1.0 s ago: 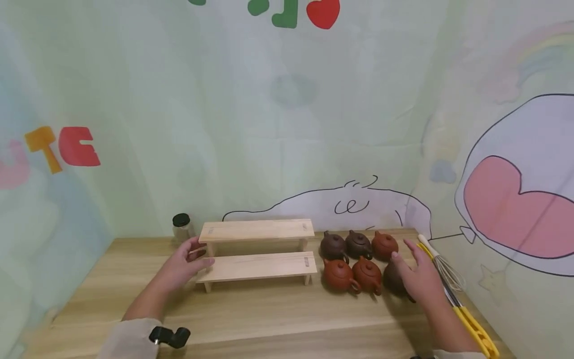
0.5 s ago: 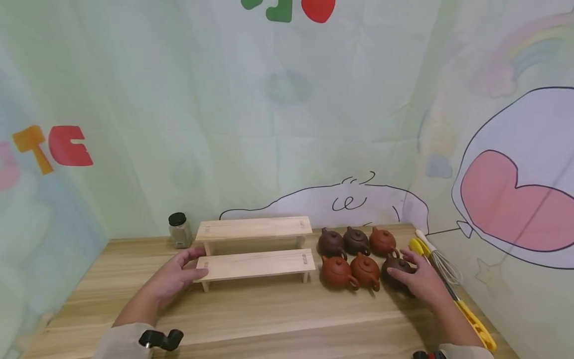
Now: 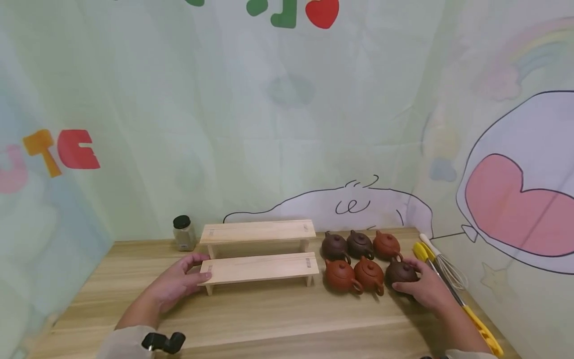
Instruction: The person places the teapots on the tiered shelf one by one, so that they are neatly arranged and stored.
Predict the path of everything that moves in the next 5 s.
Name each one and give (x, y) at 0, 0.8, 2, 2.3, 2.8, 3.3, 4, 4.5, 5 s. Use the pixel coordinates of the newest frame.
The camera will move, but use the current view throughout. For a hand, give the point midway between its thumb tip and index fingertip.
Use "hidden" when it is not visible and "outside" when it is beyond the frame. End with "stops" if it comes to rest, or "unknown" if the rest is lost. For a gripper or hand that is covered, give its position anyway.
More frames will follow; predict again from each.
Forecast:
dark brown clay teapot: (401, 276) (402, 264) (255, 236) (238, 225) (230, 224) stops
right hand: (384, 269) (383, 257) (241, 233) (225, 222) (218, 220) (227, 217) (285, 250) (339, 254) (357, 256)

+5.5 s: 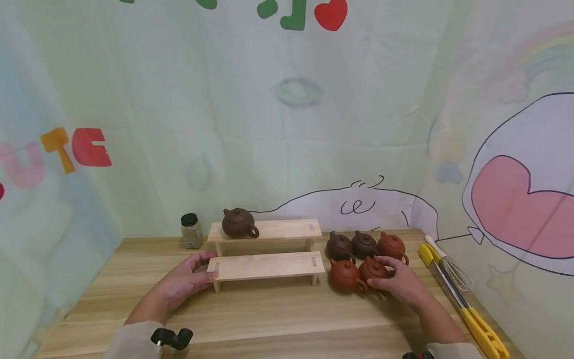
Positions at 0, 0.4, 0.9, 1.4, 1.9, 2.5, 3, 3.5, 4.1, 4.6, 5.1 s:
red clay teapot: (373, 273) (373, 272) (370, 259) (316, 250) (279, 225) (269, 221) stops
right hand: (359, 267) (359, 269) (356, 256) (304, 245) (268, 221) (258, 216) (266, 221) (295, 244) (337, 255) (336, 266) (335, 270)

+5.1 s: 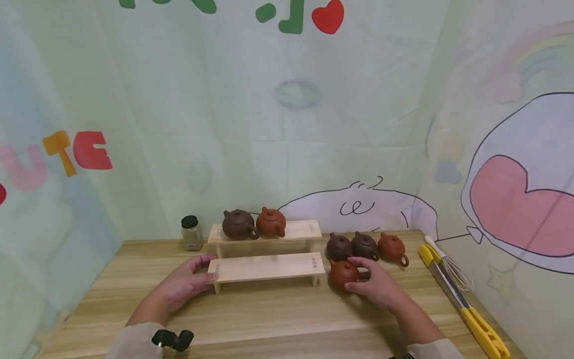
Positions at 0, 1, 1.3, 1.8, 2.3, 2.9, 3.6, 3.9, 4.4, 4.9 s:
red clay teapot: (343, 276) (344, 275) (344, 274) (338, 252) (309, 223) (302, 220) stops
right hand: (335, 271) (336, 271) (335, 269) (330, 248) (300, 218) (291, 215) (333, 222) (367, 233) (382, 240) (378, 243)

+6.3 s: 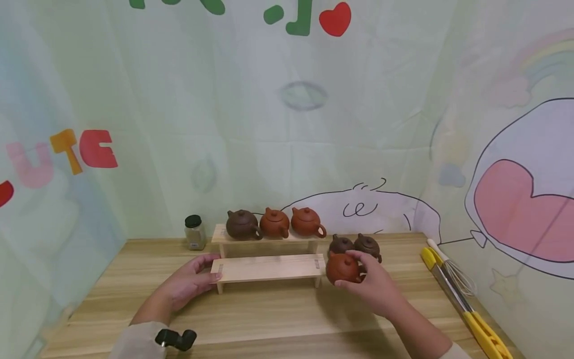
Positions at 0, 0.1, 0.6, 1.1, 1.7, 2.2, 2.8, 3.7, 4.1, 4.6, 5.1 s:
red clay teapot: (342, 268) (330, 271) (270, 274) (243, 264) stops
right hand: (329, 264) (318, 267) (258, 269) (231, 259) (233, 256) (279, 257) (336, 240) (354, 239) (353, 241) (356, 238) (354, 244)

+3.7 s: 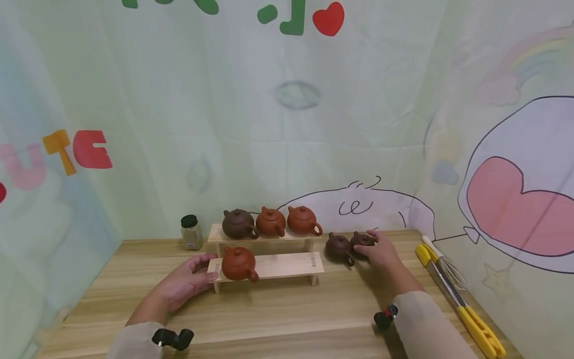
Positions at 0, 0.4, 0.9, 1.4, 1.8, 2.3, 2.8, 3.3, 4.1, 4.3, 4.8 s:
dark brown clay teapot: (361, 245) (362, 245) (365, 242) (365, 247) (341, 258) (304, 263) (277, 261) (272, 260) stops
right hand: (350, 237) (349, 239) (352, 236) (350, 242) (327, 251) (290, 257) (264, 254) (259, 254) (299, 244) (318, 233) (335, 234)

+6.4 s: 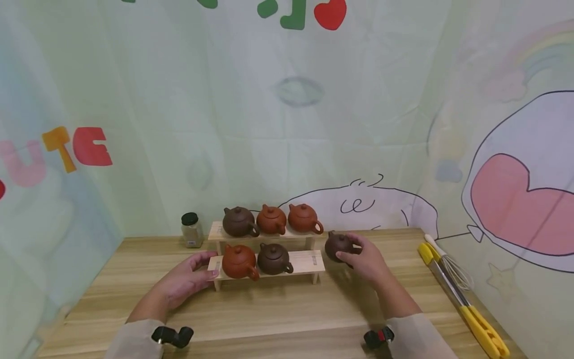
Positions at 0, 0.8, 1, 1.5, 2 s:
dark brown clay teapot: (339, 247) (317, 257) (311, 256) stops
right hand: (331, 242) (309, 252) (302, 250) stops

